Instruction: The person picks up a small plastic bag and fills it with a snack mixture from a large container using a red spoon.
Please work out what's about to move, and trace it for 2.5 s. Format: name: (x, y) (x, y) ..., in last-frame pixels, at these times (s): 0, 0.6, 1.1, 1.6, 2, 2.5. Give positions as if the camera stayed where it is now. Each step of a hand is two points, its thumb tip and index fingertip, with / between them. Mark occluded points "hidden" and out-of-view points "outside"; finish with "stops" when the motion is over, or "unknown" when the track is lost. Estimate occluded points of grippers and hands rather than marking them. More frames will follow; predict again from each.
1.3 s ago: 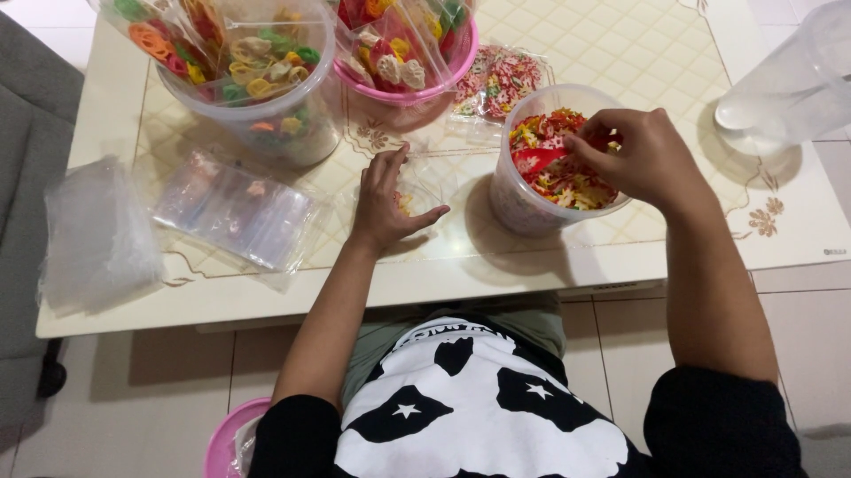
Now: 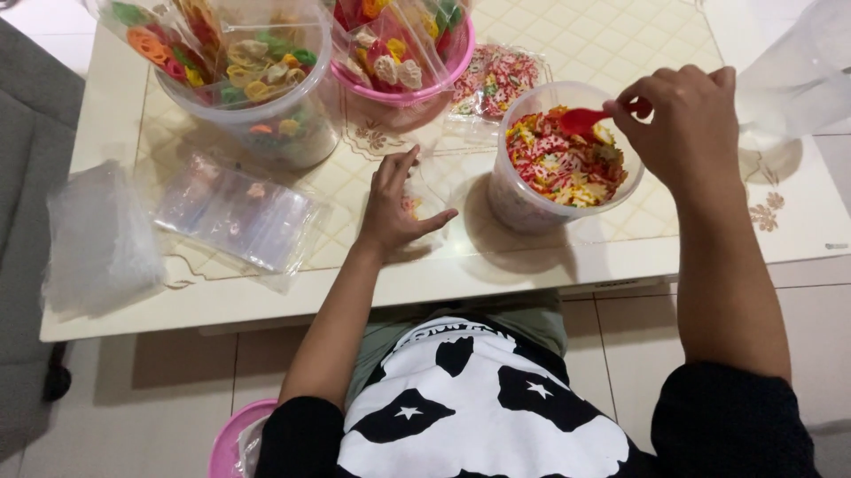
red plastic spoon: (594, 117) (574, 138) (570, 138) (573, 127) (498, 171) (553, 148)
small clear plastic bag with some snack mix: (420, 199) (421, 200) (421, 199) (419, 199) (447, 198) (427, 203)
left hand: (454, 215)/(419, 146) (454, 217)/(417, 150) (453, 216)/(418, 151) (452, 215)/(416, 151) (480, 232)/(442, 145) (460, 222)/(426, 151)
right hand: (607, 104)/(624, 108) (576, 133)/(590, 130) (580, 128)/(592, 134) (589, 120)/(600, 125) (513, 160)/(525, 151) (567, 139)/(581, 135)

